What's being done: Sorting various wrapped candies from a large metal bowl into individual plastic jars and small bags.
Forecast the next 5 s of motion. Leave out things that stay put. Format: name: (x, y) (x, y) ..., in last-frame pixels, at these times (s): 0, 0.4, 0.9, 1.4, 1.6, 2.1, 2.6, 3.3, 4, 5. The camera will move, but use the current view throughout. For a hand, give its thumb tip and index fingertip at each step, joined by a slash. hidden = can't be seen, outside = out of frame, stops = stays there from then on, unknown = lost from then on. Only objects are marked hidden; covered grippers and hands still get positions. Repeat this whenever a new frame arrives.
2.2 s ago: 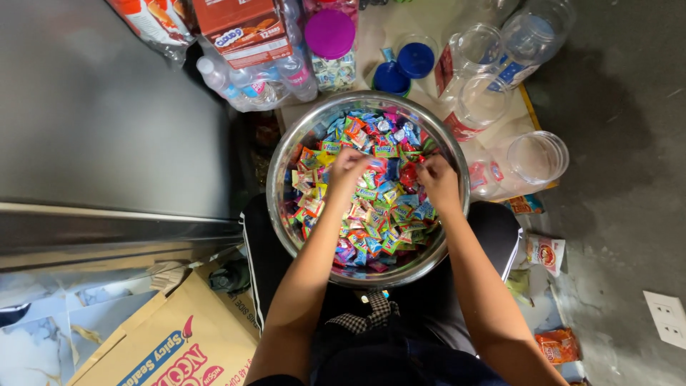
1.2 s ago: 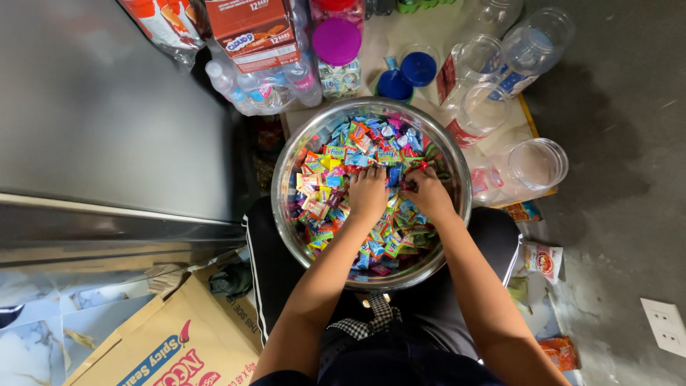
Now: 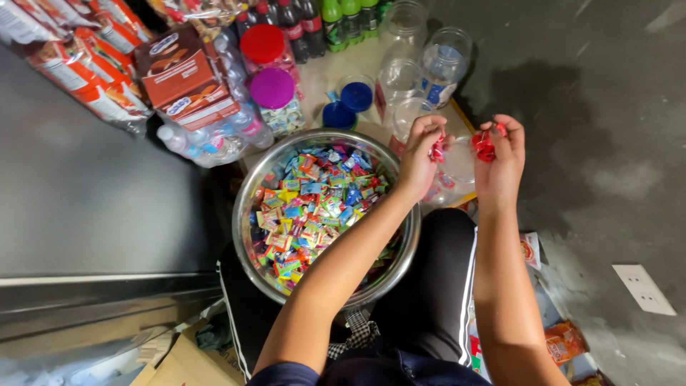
handful of red wrapped candies: (437, 149) (472, 154) hidden hidden hidden hidden hidden hidden hidden hidden
left hand: (438, 134)/(442, 121) (468, 125)/(471, 118) (479, 132)/(481, 117) (350, 155)/(352, 144) (324, 172)/(327, 164) (290, 188)/(294, 183) (266, 203)/(268, 197) (283, 248)/(280, 242) (292, 262)/(298, 249) (268, 241)/(259, 242)
right hand: (495, 132)/(498, 120) (495, 129)/(499, 126) (501, 155)/(504, 150) (407, 223)/(394, 209) (402, 221)/(391, 208) (430, 222)/(425, 216) (459, 167)/(467, 157) (443, 177)/(451, 157) (339, 256)/(318, 240) (301, 272)/(293, 259)

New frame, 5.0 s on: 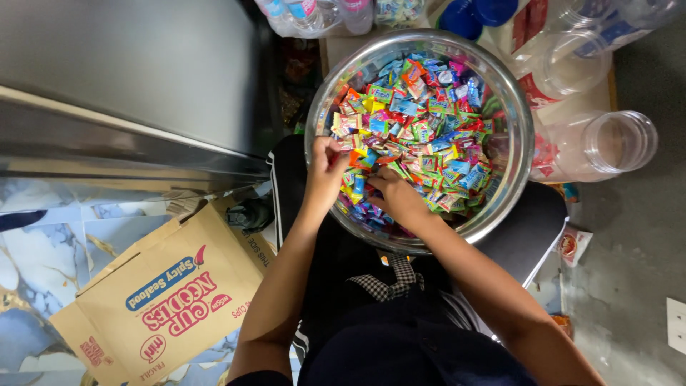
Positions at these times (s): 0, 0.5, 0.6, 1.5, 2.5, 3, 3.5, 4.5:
handful of red wrapped candies: hidden hidden hidden hidden (343, 152) (348, 153) (348, 145) (389, 142)
left hand: (346, 153)/(336, 150) (356, 186)/(367, 187) (355, 175)/(364, 162) (386, 205)/(384, 203) (333, 139)/(338, 138) (346, 142)/(336, 125) (342, 135)/(344, 120) (386, 128)/(385, 122)
right hand: (368, 199)/(364, 182) (402, 183)/(407, 181) (434, 177)/(438, 175) (442, 195)/(432, 181) (480, 124)/(471, 112) (443, 172)/(418, 146) (439, 108)/(430, 97) (488, 108)/(486, 106)

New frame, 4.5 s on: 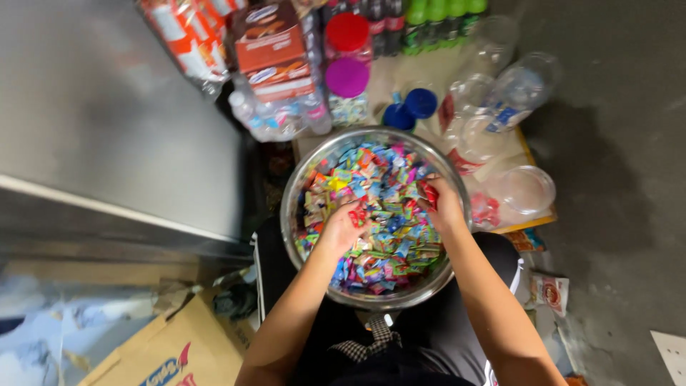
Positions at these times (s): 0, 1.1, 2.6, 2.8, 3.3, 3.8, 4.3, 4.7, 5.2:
left hand: (354, 204)/(353, 199) (563, 169)/(565, 160) (379, 172)/(361, 155) (384, 194)/(368, 172) (354, 234)/(368, 216) (367, 222)/(364, 220) (369, 232)/(361, 225) (358, 216)/(352, 219) (346, 208)/(338, 202)
right hand: (430, 181)/(428, 180) (593, 174)/(600, 168) (385, 191)/(397, 163) (382, 206)/(388, 174) (400, 251)/(384, 217) (399, 228)/(393, 216) (381, 245)/(380, 235) (407, 213)/(406, 213) (402, 197)/(398, 189)

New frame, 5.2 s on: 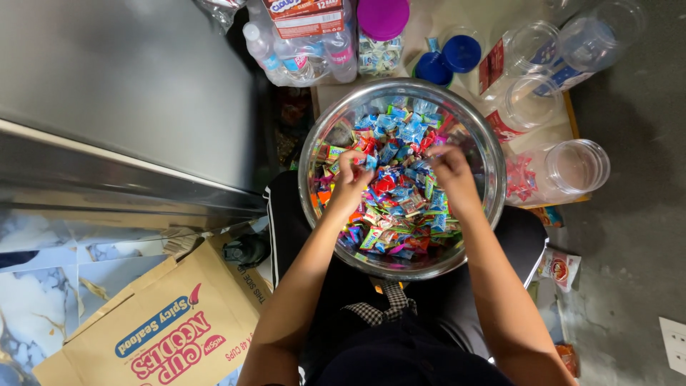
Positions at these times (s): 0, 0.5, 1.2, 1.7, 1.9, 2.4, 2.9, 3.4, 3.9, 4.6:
handful of red wrapped candies: hidden (387, 183) (409, 174) (534, 159) (591, 158) hidden hidden hidden hidden hidden
handful of red wrapped candies: hidden hidden (465, 176) (616, 180) (666, 175) hidden hidden hidden hidden hidden
handful of red wrapped candies: hidden hidden hidden hidden hidden hidden hidden hidden (397, 206) (348, 180)
left hand: (369, 168)/(361, 160) (390, 191)/(381, 168) (413, 154)/(410, 154) (547, 165)/(553, 144) (609, 160)/(620, 147) (630, 159)/(643, 146) (509, 136)/(515, 120) (406, 193)/(411, 194) (395, 211)/(396, 200) (347, 167)/(349, 165)
right hand: (433, 163)/(430, 152) (406, 184)/(410, 170) (476, 158)/(472, 154) (642, 163)/(636, 158) outside (675, 161)/(680, 160) (594, 176)/(597, 174) (458, 190)/(455, 181) (441, 207)/(436, 191) (475, 187)/(485, 182)

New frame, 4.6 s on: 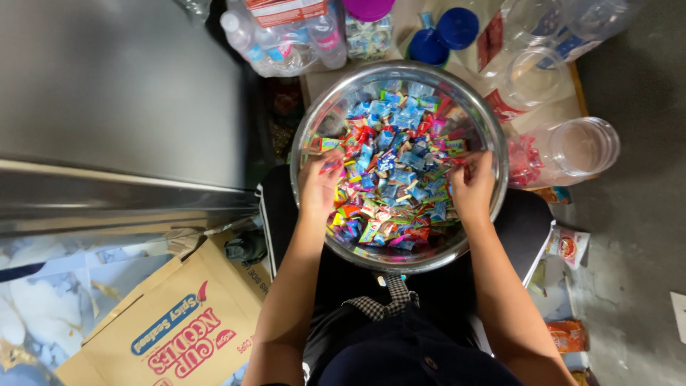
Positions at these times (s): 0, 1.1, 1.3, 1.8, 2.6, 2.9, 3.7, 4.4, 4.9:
handful of red wrapped candies: (327, 168) (318, 172) (323, 169) (338, 160) (364, 145) (418, 141) hidden hidden hidden
handful of red wrapped candies: (459, 163) (432, 209) (452, 198) (447, 193) (457, 182) (462, 185) (636, 135) hidden hidden
left hand: (325, 155)/(327, 154) (331, 168)/(329, 161) (316, 169)/(319, 165) (341, 144)/(347, 132) (359, 132)/(363, 128) (419, 122)/(423, 109) (622, 123)/(630, 98) (443, 68)/(438, 46) (369, 94)/(364, 85)
right hand: (458, 166)/(467, 160) (425, 211)/(427, 207) (433, 196)/(436, 193) (453, 174)/(452, 175) (468, 163)/(455, 164) (475, 165)/(465, 171) (663, 123)/(656, 125) (549, 116)/(543, 114) (434, 118)/(428, 106)

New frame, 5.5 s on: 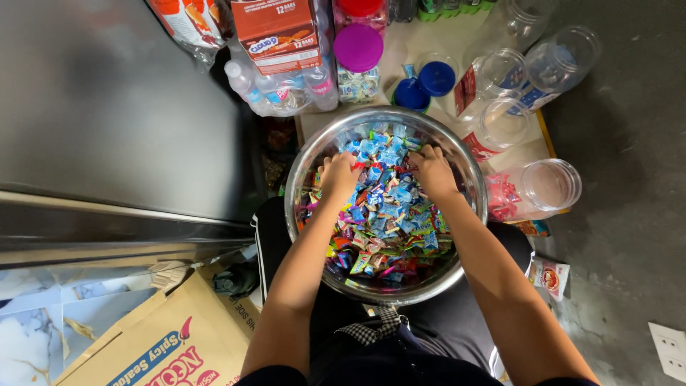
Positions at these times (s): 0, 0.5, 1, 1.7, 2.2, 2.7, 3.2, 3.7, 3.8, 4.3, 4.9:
handful of red wrapped candies: (358, 165) (370, 165) (382, 164) (389, 159) (447, 168) (560, 191) hidden hidden hidden hidden hidden
handful of red wrapped candies: (405, 167) hidden hidden (430, 164) (518, 185) (629, 214) (619, 213) hidden hidden hidden hidden
left hand: (359, 171)/(350, 163) (366, 147)/(361, 145) (386, 168)/(375, 158) (392, 150)/(386, 150) (447, 153)/(454, 153) (576, 169)/(581, 165) (599, 175)/(606, 169) (484, 158)/(486, 143) (451, 176)/(449, 147) (379, 259)/(404, 224) (370, 215)/(392, 184)
right hand: (414, 173)/(409, 156) (420, 158)/(419, 147) (405, 172)/(413, 150) (431, 164)/(434, 167) (525, 176)/(531, 171) (668, 192)/(666, 187) (639, 186)/(649, 178) (600, 198)/(604, 188) (554, 205)/(560, 188) (420, 277)/(410, 219) (412, 230)/(401, 181)

